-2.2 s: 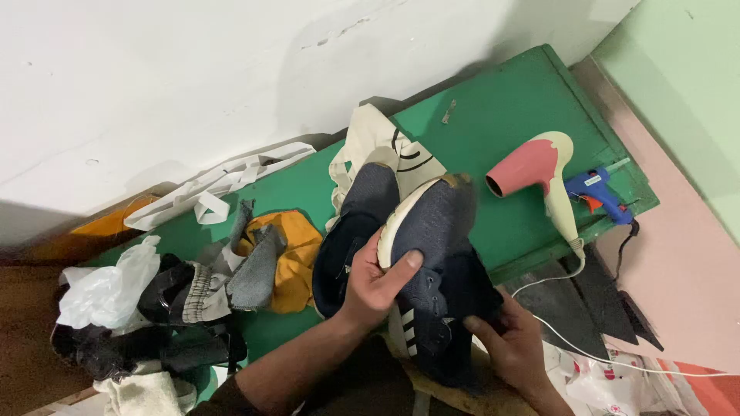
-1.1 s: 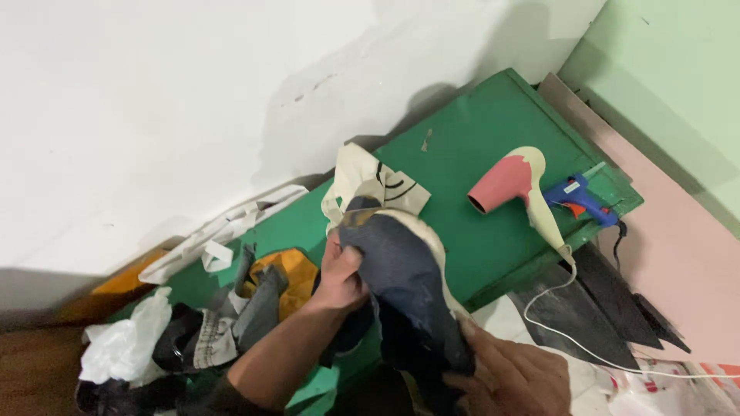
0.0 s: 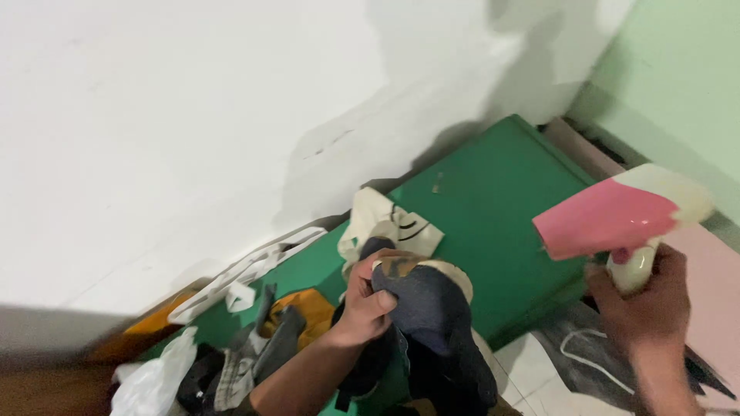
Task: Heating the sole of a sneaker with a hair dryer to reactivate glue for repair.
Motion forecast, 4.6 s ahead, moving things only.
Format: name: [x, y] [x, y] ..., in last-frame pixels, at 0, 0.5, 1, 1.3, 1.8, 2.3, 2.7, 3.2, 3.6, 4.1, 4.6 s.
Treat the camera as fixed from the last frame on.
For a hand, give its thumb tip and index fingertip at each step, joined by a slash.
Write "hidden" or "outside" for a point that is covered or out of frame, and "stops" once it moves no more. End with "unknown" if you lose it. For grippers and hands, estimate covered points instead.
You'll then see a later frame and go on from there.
navy sneaker with white stripes: [437, 337] [522, 341] [541, 342] [549, 345] [545, 350] [551, 349] stops
pink and cream hair dryer: [624, 220] outside outside outside outside outside outside outside outside outside outside
left hand: [393, 300]/[415, 258] [505, 286]/[517, 264] [533, 280]/[541, 265] [544, 283]/[558, 272] [549, 296]/[555, 269] [549, 290]/[546, 270] [558, 297]/[563, 277] [558, 296]/[565, 274] stops
right hand: [597, 276]/[646, 253] [685, 322]/outside [739, 332]/outside outside outside outside outside outside outside outside outside

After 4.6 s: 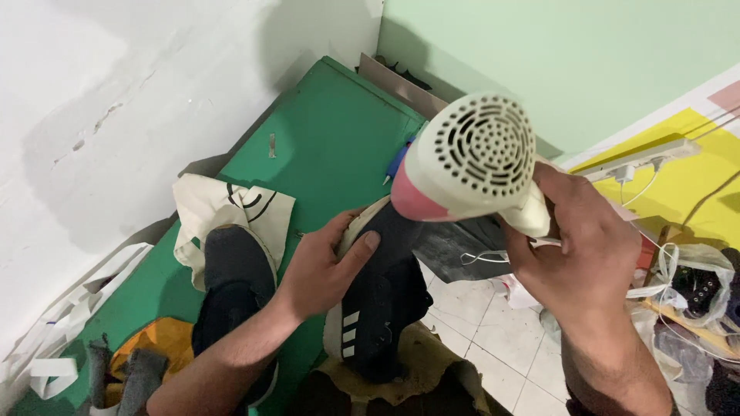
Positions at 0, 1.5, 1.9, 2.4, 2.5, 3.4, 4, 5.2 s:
pink and cream hair dryer: [473, 163] [490, 146] [488, 157] [494, 154] [499, 147] [493, 150] [484, 163] [499, 154]
right hand: [513, 211]/[531, 164] [522, 198]/[552, 154] [520, 203]/[552, 159] [526, 207]/[558, 158] [524, 196]/[564, 157] [520, 202]/[557, 158] [520, 209]/[549, 164] [525, 209]/[561, 157]

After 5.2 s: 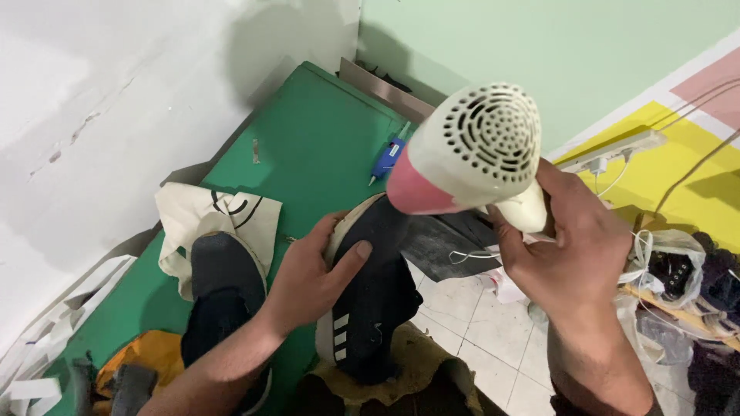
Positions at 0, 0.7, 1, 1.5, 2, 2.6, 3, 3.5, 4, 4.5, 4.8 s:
pink and cream hair dryer: [474, 155] [473, 158] [462, 163] [468, 145] [464, 158] [466, 158] [472, 153] [469, 163] [469, 164] [479, 147] [457, 154]

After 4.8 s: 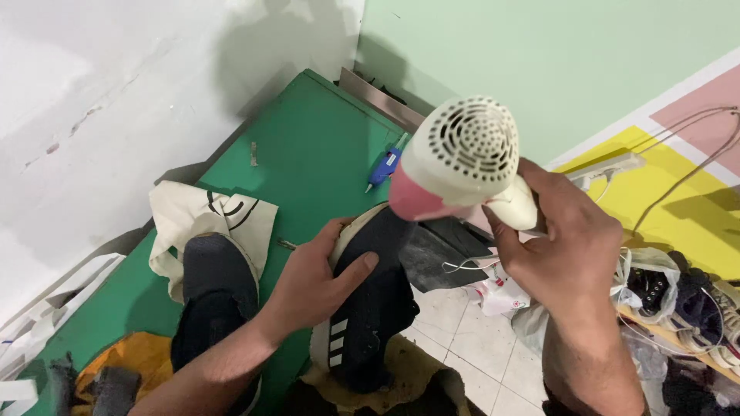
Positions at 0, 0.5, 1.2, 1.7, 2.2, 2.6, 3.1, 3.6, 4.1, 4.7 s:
right hand: [503, 215]/[521, 160] [488, 218]/[504, 167] [506, 211]/[528, 159] [499, 213]/[519, 157] [499, 216]/[520, 161] [498, 211]/[523, 161] [491, 218]/[511, 163] [493, 212]/[516, 161] [496, 213]/[518, 162] [502, 211]/[527, 165]

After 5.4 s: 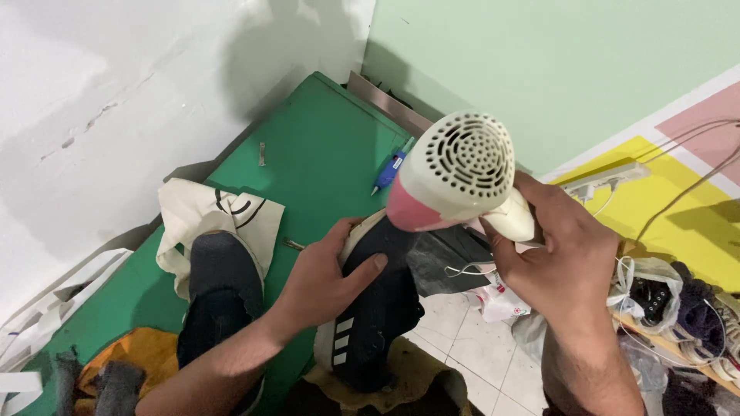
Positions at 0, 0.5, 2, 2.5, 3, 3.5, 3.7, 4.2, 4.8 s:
pink and cream hair dryer: [457, 176] [449, 183] [479, 171] [469, 178] [452, 190] [499, 178] [494, 177] [464, 183] [501, 173]
left hand: [377, 263]/[369, 223] [376, 260]/[371, 225] [361, 237]/[376, 220] [363, 239]/[377, 223] [363, 239]/[379, 223] [361, 236]/[374, 225] stops
right hand: [498, 225]/[516, 171] [494, 232]/[507, 178] [516, 218]/[538, 172] [508, 224]/[527, 176] [499, 236]/[506, 185] [523, 217]/[557, 181] [522, 219]/[556, 179] [505, 229]/[521, 180] [524, 212]/[558, 181]

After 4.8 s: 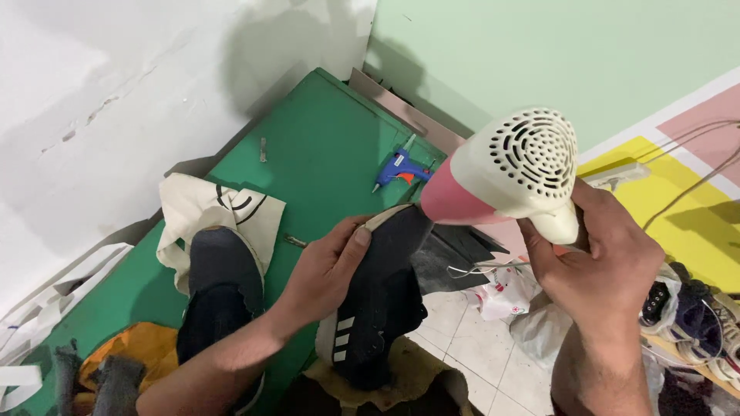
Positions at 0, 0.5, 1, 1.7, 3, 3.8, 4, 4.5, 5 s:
pink and cream hair dryer: [508, 173] [467, 181] [469, 180] [492, 180] [478, 172] [474, 181] [491, 186] [549, 203] [506, 243]
left hand: [363, 234]/[374, 219] [367, 235]/[379, 221] [365, 236]/[378, 218] [366, 235]/[378, 221] [364, 236]/[376, 219] [384, 268]/[377, 225] [374, 260]/[373, 225] [343, 274]/[368, 231] [348, 264]/[372, 239]
right hand: [530, 213]/[565, 182] [508, 230]/[525, 179] [510, 223]/[527, 175] [523, 221]/[551, 181] [516, 219]/[537, 170] [508, 226]/[529, 180] [517, 224]/[542, 187] [527, 234]/[553, 227] [508, 252]/[541, 236]

